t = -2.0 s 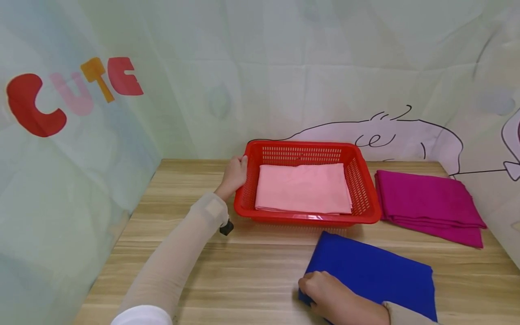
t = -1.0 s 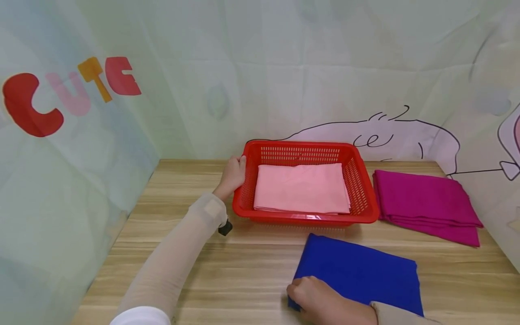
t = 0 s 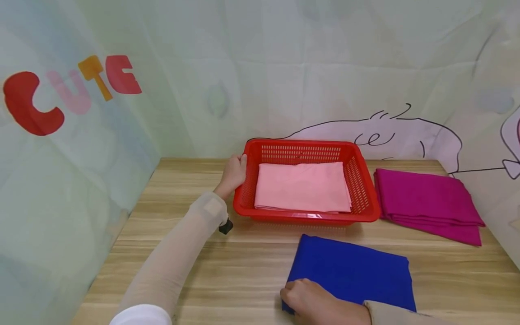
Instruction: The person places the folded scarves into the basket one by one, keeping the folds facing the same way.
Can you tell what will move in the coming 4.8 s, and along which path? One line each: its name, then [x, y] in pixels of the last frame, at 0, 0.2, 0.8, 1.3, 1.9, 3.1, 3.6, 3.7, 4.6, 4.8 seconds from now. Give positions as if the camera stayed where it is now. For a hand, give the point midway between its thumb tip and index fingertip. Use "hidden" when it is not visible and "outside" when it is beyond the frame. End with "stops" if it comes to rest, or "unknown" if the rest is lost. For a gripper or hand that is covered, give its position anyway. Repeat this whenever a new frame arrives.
folded blue scarf: [351, 279] [351, 279] [347, 280] [343, 281] [340, 282] [335, 286] stops
right hand: [273, 308] [272, 310] [267, 314] [263, 320] [261, 324] outside outside outside outside outside

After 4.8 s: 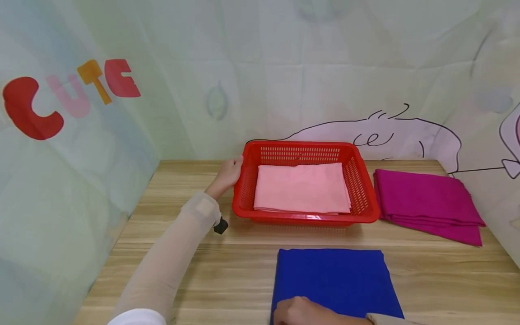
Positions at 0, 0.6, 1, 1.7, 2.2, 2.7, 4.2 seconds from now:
left hand: [236, 164] [228, 171] [223, 177] [220, 195] [222, 210] [229, 224] [267, 270]
right hand: outside [279, 318] [292, 300] [328, 271] [347, 260] [360, 253] [369, 271]

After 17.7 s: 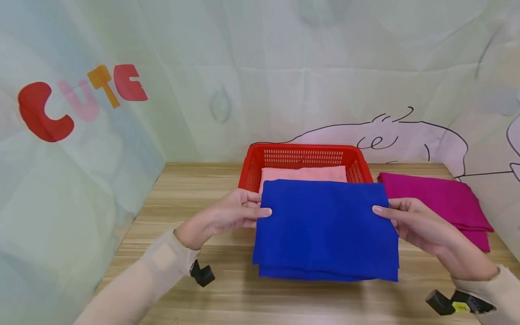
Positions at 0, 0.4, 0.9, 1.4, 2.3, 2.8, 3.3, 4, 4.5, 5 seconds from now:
folded blue scarf: [326, 227] [325, 221] [324, 212] [321, 205] [319, 191] [316, 185] [314, 177] [313, 173] [312, 174] hidden
left hand: [264, 205] [263, 200] [264, 190] [264, 183] [262, 174] [256, 164] [257, 159] stops
right hand: [361, 209] [359, 204] [356, 195] [352, 187] [347, 173] [341, 169] [338, 160] [336, 156] [332, 158] unknown

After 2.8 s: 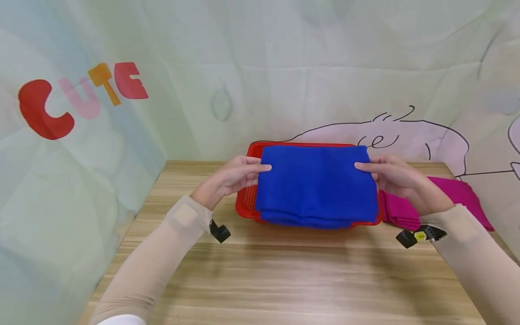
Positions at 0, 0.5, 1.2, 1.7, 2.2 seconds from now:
folded blue scarf: [317, 184] [315, 176] [314, 172] [313, 173] hidden
right hand: [342, 168] [339, 159] [337, 155] [333, 157] unknown

